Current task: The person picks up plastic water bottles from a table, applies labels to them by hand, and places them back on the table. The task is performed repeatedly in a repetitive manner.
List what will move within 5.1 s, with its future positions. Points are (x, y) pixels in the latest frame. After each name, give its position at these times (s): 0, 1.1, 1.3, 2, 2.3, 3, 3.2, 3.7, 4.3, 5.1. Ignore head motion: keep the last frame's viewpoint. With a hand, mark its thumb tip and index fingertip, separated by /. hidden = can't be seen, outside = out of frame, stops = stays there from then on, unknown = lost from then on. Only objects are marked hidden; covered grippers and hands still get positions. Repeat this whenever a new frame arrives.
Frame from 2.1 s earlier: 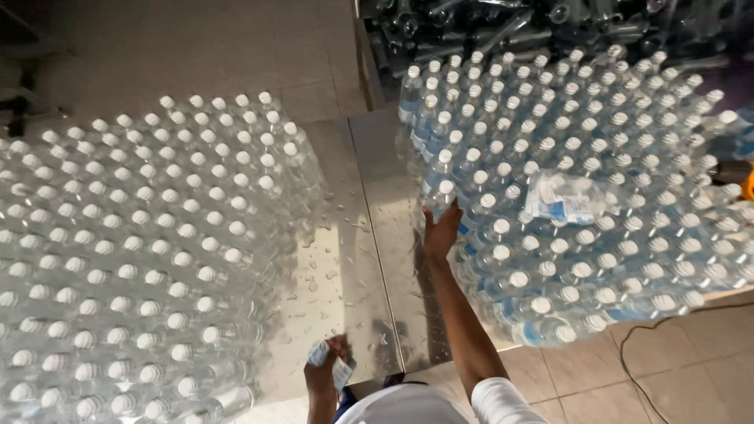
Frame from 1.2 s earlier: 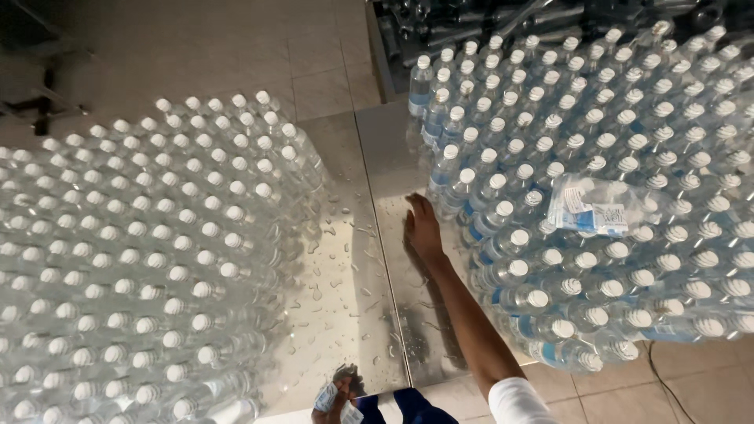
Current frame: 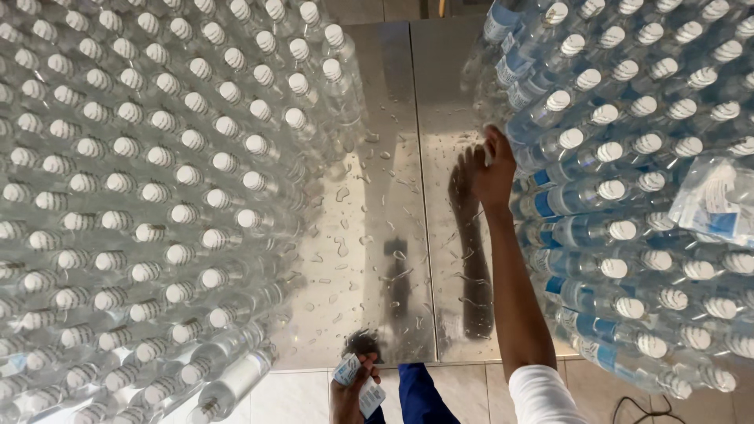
clear water bottle with white cap: (236, 383) (236, 383) (236, 383) (393, 272) stops
stack of blue and white labels: (358, 382) outside outside (334, 391) (358, 359) (397, 351) (395, 348) (384, 346) (375, 370) (371, 394)
blue and white sleeve label: hidden hidden hidden hidden hidden hidden hidden (402, 350) (408, 386) (404, 415)
left hand: (369, 363)/(365, 360) outside/(261, 418) outside/(251, 423) (330, 364)/(336, 362) (355, 339)/(363, 334) (400, 335)/(397, 327) (390, 334)/(394, 321) (358, 349)/(389, 318) (393, 370)/(393, 352) (395, 393)/(396, 378)
right hand: (476, 146)/(488, 126) (243, 404)/(251, 348) (247, 382)/(253, 348) (379, 280)/(409, 249) (379, 372)/(377, 358) (410, 351)/(415, 337) (409, 346)/(412, 335) (413, 346)/(416, 344) (417, 383)/(407, 365) outside

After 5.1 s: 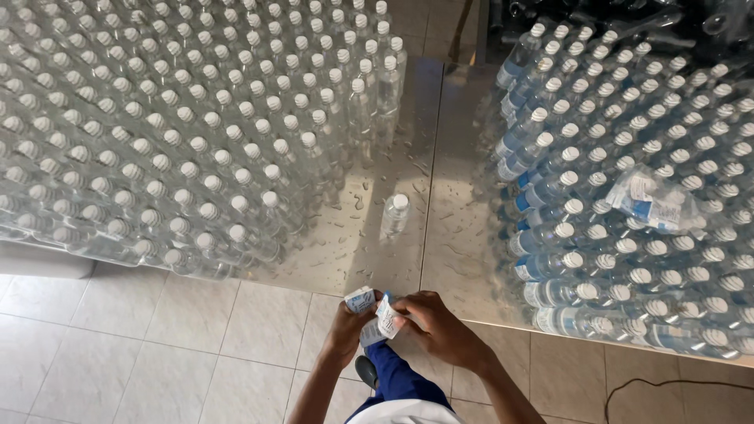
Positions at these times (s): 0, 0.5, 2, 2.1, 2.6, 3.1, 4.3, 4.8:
clear water bottle with white cap: (395, 217) (395, 217) (399, 215) (399, 216) (397, 220) (398, 221) (398, 217) (492, 187)
stack of blue and white labels: (362, 303) (361, 204) (370, 204) (371, 205) (355, 218) (325, 292) (318, 268) (311, 277)
blue and white sleeve label: (388, 314) (395, 207) (396, 216) (396, 217) (394, 223) (395, 225) (397, 222) (486, 193)
left hand: (382, 304)/(384, 297) (392, 203)/(388, 200) (388, 212)/(394, 203) (388, 212)/(394, 204) (369, 218)/(373, 215) (338, 284)/(344, 276) (333, 260)/(337, 257) (325, 266)/(329, 266)
right hand: (397, 324)/(392, 315) (411, 216)/(408, 215) (397, 224)/(403, 187) (398, 226)/(404, 189) (390, 235)/(400, 204) (387, 235)/(394, 213) (385, 225)/(409, 202) (469, 186)/(503, 186)

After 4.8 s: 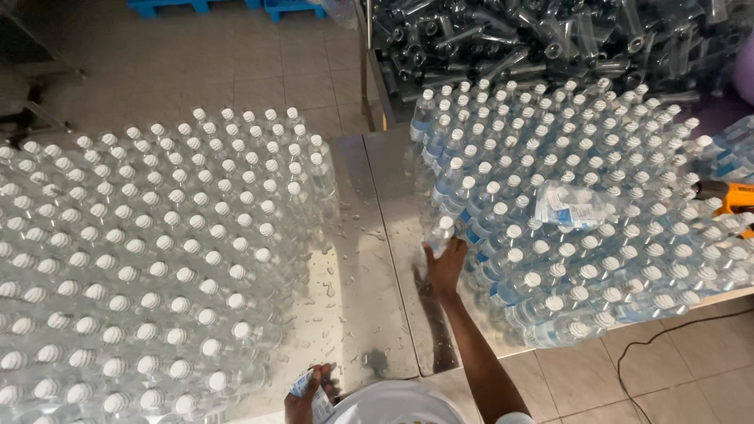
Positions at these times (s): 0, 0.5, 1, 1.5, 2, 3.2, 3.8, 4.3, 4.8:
clear water bottle with white cap: (442, 236) (462, 219) (460, 202) stops
clear water bottle with white cap: (257, 329) (257, 329) (257, 329) (309, 323) (376, 296) (372, 289) stops
stack of blue and white labels: (307, 387) (298, 391) (278, 422) (295, 389) (330, 348) (353, 352) (352, 318) (345, 276) (345, 290)
blue and white sleeve label: (439, 241) (458, 224) (452, 210) stops
blue and white sleeve label: hidden hidden hidden hidden hidden (366, 339) (369, 305) (374, 269) (372, 282)
left hand: (318, 371)/(322, 367) (307, 371)/(313, 370) (270, 394)/(280, 388) (296, 359)/(303, 357) (321, 317)/(337, 318) (357, 341)/(364, 333) (367, 311)/(367, 308) (364, 266)/(360, 282) (363, 284)/(363, 289)
right hand: (423, 242)/(451, 232) (449, 221)/(482, 221) (278, 357)/(281, 318) (304, 335)/(320, 308) (371, 310)/(400, 295) (369, 327)/(372, 324) (374, 310)/(375, 307) (385, 272)/(376, 268) (381, 294)/(375, 292)

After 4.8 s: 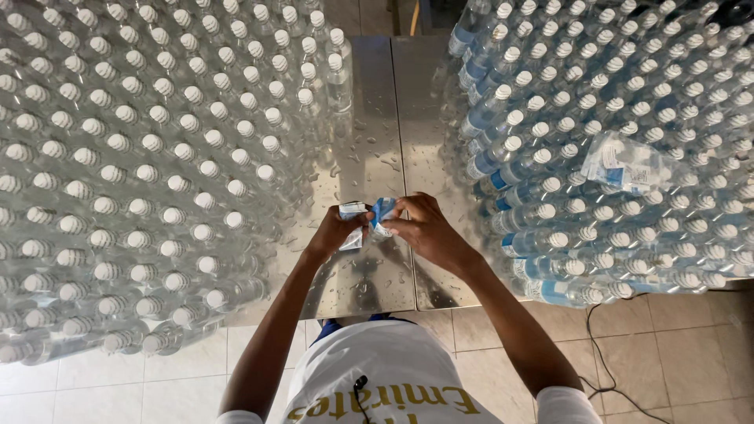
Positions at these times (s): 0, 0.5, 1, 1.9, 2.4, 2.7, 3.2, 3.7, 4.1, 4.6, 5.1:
stack of blue and white labels: (352, 220) (344, 221) (357, 208) (353, 208) (362, 201) (355, 202) (354, 212) (351, 222) (347, 240) (330, 274) (317, 301)
blue and white sleeve label: (384, 216) (380, 214) (391, 204) (390, 208) (393, 205) (387, 210) (382, 213) (382, 217) (381, 218) (377, 229) (376, 231)
left hand: (373, 216)/(372, 221) (369, 219)/(370, 217) (382, 207)/(383, 203) (376, 207)/(380, 208) (385, 204)/(380, 212) (378, 204)/(369, 213) (376, 218)/(373, 224) (367, 225)/(375, 213) (366, 239)/(369, 226) (343, 269)/(345, 257) (330, 293)/(331, 281)
right hand: (392, 231)/(386, 227) (398, 235)/(395, 235) (405, 220)/(408, 219) (405, 229)/(406, 226) (411, 223)/(412, 222) (404, 231)/(407, 230) (394, 234)/(391, 230) (387, 233)/(390, 182) (383, 243)/(387, 185) (371, 247)/(382, 196) (368, 247)/(378, 205)

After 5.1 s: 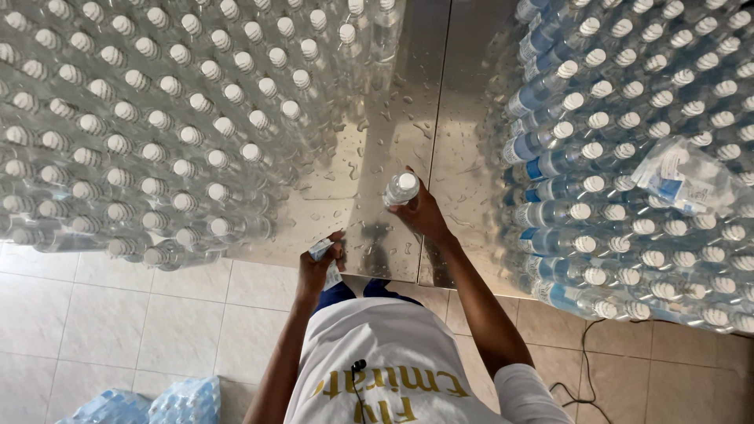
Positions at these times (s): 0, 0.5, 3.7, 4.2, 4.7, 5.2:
clear water bottle with white cap: (401, 191) (401, 191) (537, 167) stops
clear water bottle with white cap: (240, 227) (240, 227) hidden hidden (378, 200) (380, 202)
stack of blue and white labels: (324, 253) (309, 248) hidden hidden hidden (352, 233)
blue and white sleeve label: (397, 196) (396, 196) (523, 172) stops

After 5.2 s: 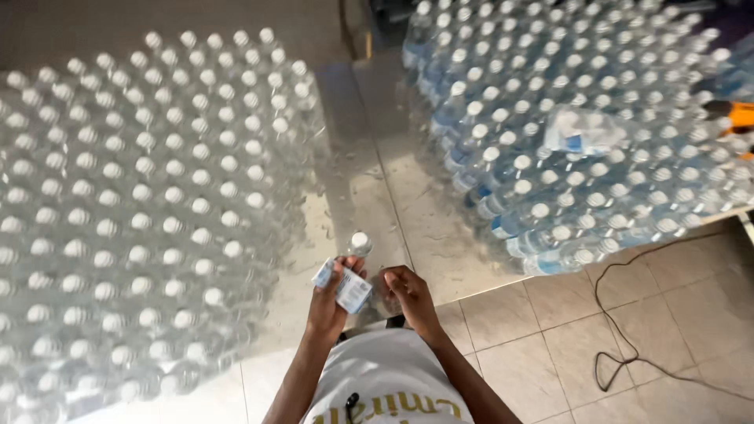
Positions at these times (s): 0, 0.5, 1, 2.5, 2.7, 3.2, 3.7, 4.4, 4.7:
stack of blue and white labels: (343, 284) (354, 303) (344, 299) (321, 247) (322, 247) (321, 232) (324, 245) (330, 249) (330, 245)
blue and white sleeve label: hidden hidden (363, 302) (355, 235) (356, 233) (356, 222) (353, 243) (359, 247) (358, 247)
left hand: (339, 269)/(347, 262) (337, 292)/(351, 279) (345, 287)/(353, 279) (338, 234)/(342, 242) (337, 232)/(341, 243) (339, 219)/(341, 238) (345, 238)/(346, 245) (346, 249)/(351, 234) (343, 250)/(347, 236)
right hand: (388, 280)/(380, 278) (363, 289)/(366, 278) (363, 285)/(362, 279) (373, 242)/(378, 238) (374, 237)/(378, 235) (371, 216)/(374, 220) (369, 253)/(363, 242) (365, 259)/(356, 223) (365, 260)/(357, 224)

